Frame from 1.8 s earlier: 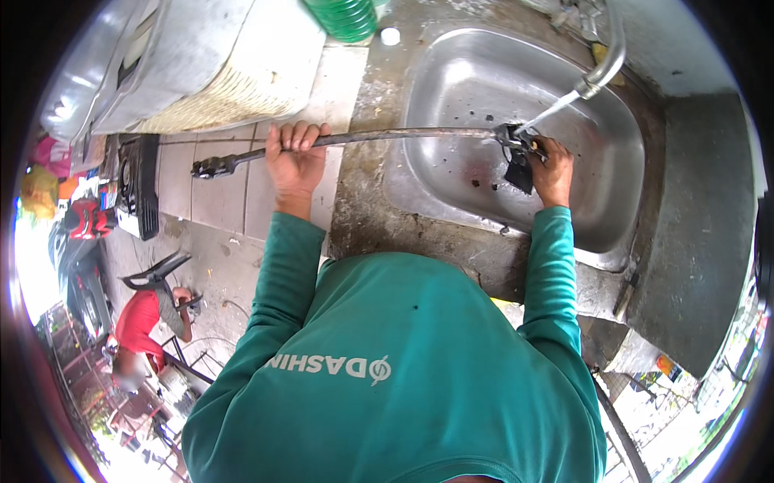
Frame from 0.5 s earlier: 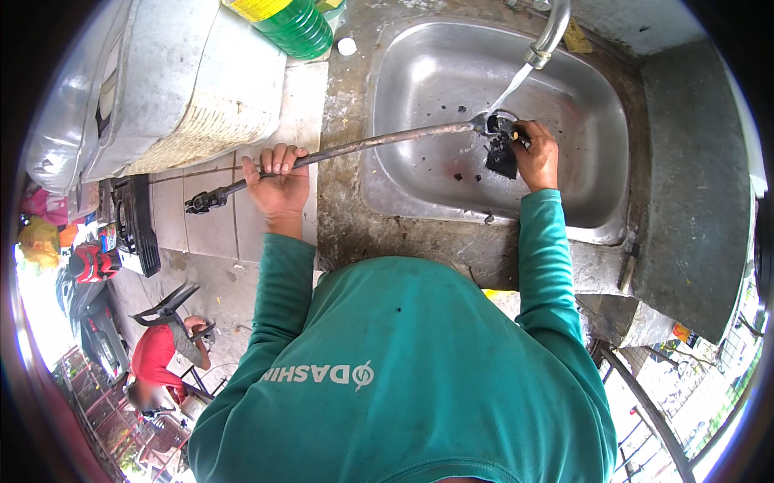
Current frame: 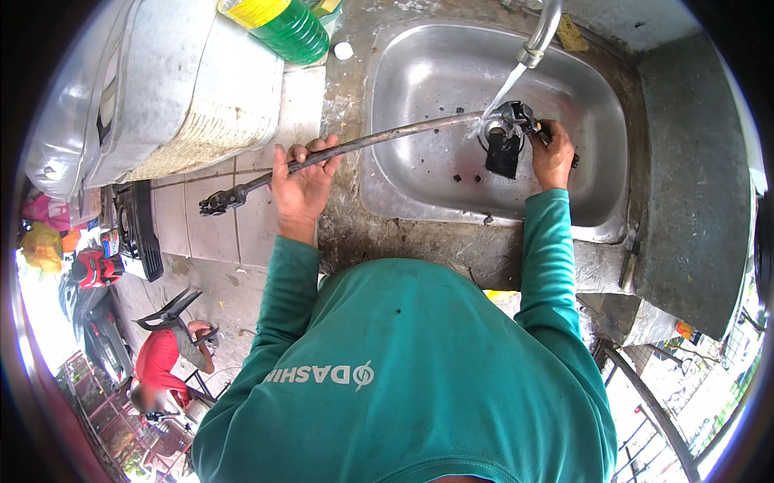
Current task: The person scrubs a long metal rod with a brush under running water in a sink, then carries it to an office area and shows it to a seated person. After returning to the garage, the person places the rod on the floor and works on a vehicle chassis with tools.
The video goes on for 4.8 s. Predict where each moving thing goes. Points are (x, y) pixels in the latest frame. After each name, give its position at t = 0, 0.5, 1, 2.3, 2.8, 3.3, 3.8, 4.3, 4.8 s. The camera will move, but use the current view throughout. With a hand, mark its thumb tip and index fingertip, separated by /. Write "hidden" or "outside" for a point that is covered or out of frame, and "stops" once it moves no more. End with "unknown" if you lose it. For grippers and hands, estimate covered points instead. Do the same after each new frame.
long metal steering shaft with joints: (399, 132) (423, 129) (442, 136) (409, 129) (416, 127) (447, 125) (450, 124) (414, 130) (402, 136)
left hand: (275, 147)/(298, 164) (316, 140)/(359, 139) (358, 139)/(400, 143) (275, 154)/(319, 152) (295, 146)/(338, 146) (356, 124)/(398, 130) (356, 123)/(402, 130) (287, 154)/(341, 152) (264, 163)/(316, 161)
right hand: (534, 134)/(540, 124) (555, 132)/(564, 127) (572, 139)/(582, 139) (541, 131)/(548, 121) (551, 131)/(559, 124) (575, 138)/(585, 137) (574, 138)/(585, 137) (545, 131)/(553, 123) (534, 135)/(539, 125)

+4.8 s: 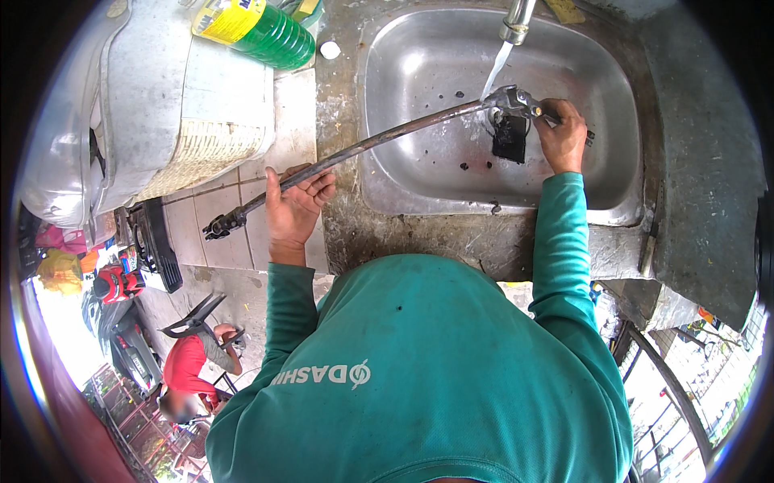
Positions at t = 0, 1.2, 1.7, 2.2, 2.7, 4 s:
long metal steering shaft with joints: (399, 130) (379, 132) (382, 131) (389, 126) (418, 112) (442, 113)
left hand: (265, 172)/(316, 164) (234, 179)/(262, 177) (254, 165)/(270, 165) (265, 163)/(277, 164) (294, 158)/(308, 152) (359, 136)/(384, 128)
right hand: (539, 116)/(543, 105) (500, 123)/(502, 106) (509, 125)/(510, 109) (519, 119)/(519, 103) (541, 110)/(548, 100) (574, 109)/(585, 109)

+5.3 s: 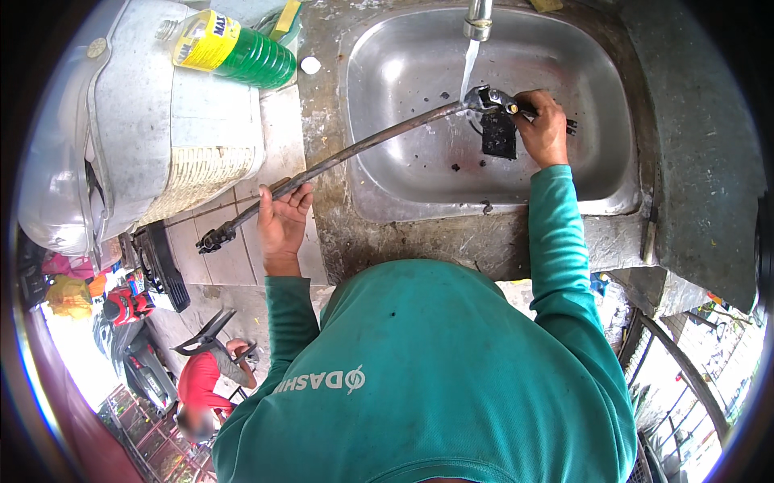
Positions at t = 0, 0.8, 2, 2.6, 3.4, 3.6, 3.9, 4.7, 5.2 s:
long metal steering shaft with joints: (387, 133) (366, 136) (398, 119) (361, 139) (380, 126) (371, 124) (377, 117) stops
left hand: (258, 191)/(287, 180) (236, 191)/(263, 184) (305, 150)/(332, 136) (320, 147)/(337, 139) (336, 136)/(342, 132) (329, 138)/(332, 126) (328, 132)/(327, 116) stops
right hand: (518, 115)/(518, 100) (488, 115)/(485, 100) (534, 97)/(538, 83) outside outside (467, 45)/(458, 61) (437, 120)/(435, 96) (413, 145)/(409, 132) (475, 153)/(482, 145)

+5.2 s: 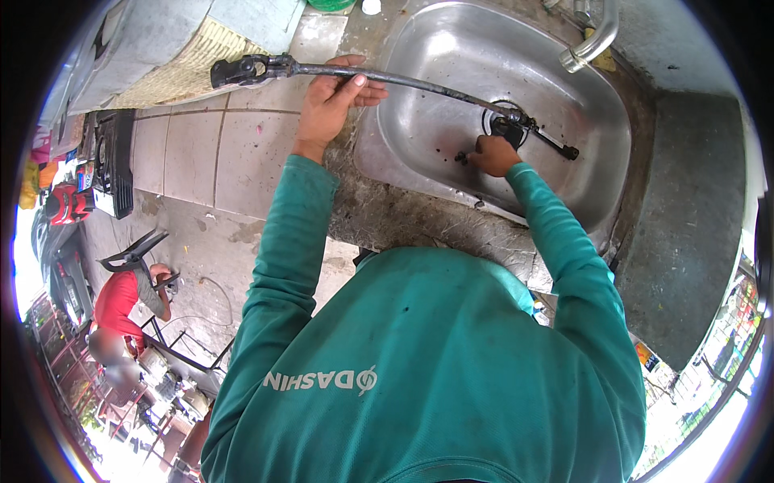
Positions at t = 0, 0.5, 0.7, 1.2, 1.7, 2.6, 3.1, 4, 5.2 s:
long metal steering shaft with joints: (414, 82) (417, 84) (418, 85) (443, 89) (429, 81) (414, 86) (406, 87) (411, 142) (407, 138)
knife with pale handle: (609, 269) (609, 269) (609, 269) (609, 269) (609, 269) (613, 267) (632, 263) (497, 195) (330, 176)
left hand: (360, 76)/(364, 62) (361, 77)/(362, 61) (360, 76)/(361, 62) (359, 74)/(358, 60) (331, 64)/(338, 56) (362, 76)/(365, 71) (357, 77)/(364, 65) (288, 190)/(281, 185) (295, 191)/(282, 175)
right hand: (472, 153)/(480, 148) (432, 168)/(437, 165) (420, 162)/(428, 167) (393, 168)/(420, 161) (505, 287)/(498, 291) (605, 269)/(615, 268) (618, 263)/(623, 261) (502, 229)/(502, 206) (337, 238)/(350, 205)

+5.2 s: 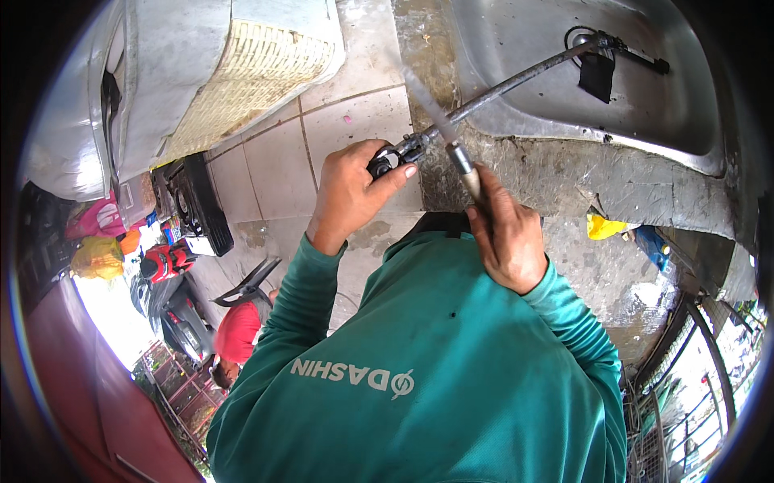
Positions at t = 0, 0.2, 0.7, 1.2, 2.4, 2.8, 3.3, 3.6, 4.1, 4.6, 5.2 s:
long metal steering shaft with joints: (514, 81) (510, 84) (509, 86) (513, 85) (513, 84) (502, 81) (511, 79) (506, 88) (511, 84) (523, 78) (498, 82)
knife with pale handle: (450, 140) (453, 139) (453, 139) (449, 148) (440, 149) (529, 133) (558, 152) (651, 163) (715, 207) (740, 175) (737, 188)
left hand: (412, 170)/(391, 157) (410, 169)/(391, 155) (405, 165)/(397, 166) (407, 164)/(397, 167) (403, 160)/(408, 156) (387, 167)/(385, 130) (418, 147)/(415, 130) (385, 127)/(409, 147) (368, 131)/(377, 145) (402, 142)/(378, 136) (518, 57)/(535, 78)
right hand: (475, 210)/(481, 168) (477, 213)/(482, 171) (477, 210)/(483, 166) (480, 210)/(483, 170) (479, 208)/(483, 173) (533, 199)/(541, 173) (567, 215)/(557, 190) (643, 221)/(626, 194) (703, 211)/(710, 212) (723, 177)/(734, 178) (620, 50)/(612, 42)

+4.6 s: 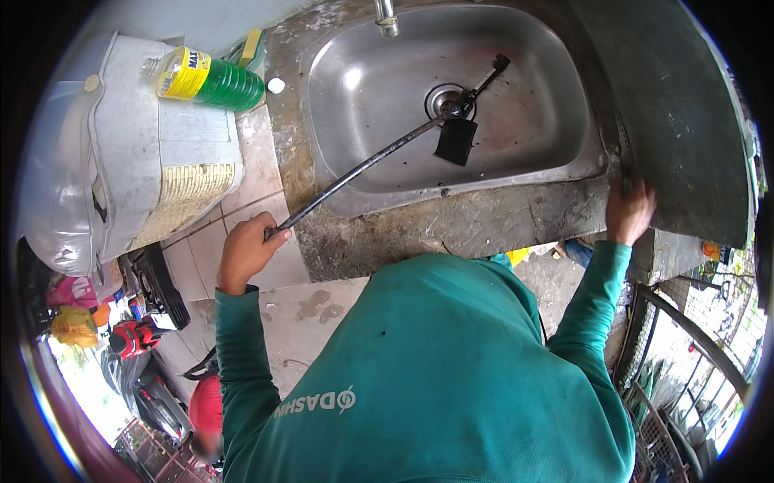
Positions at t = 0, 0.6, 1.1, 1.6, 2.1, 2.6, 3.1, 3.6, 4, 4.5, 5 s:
long metal steering shaft with joints: (375, 158) (371, 161) (370, 134) (277, 162) (255, 193) (198, 266) (174, 338) (191, 405) (202, 413) (183, 397) (161, 381)
left hand: (286, 235)/(271, 231) (373, 139)/(400, 149) (271, 175)/(295, 179) (141, 265)/(175, 270) (123, 314)/(154, 288) (131, 409)/(138, 374) (135, 429)/(137, 415) (170, 464)/(171, 457) (188, 466)/(189, 454) (176, 396)/(182, 391) (158, 384)/(162, 376)
right hand: (608, 170)/(625, 165) (488, 90)/(481, 84) (505, 94)/(502, 81) (446, 98)/(443, 80) (421, 123)/(408, 105) (386, 148)/(391, 124) (307, 223)/(312, 191) (265, 343)/(256, 323) (265, 349)/(260, 340) (302, 262)/(307, 248) (206, 285)/(208, 276)

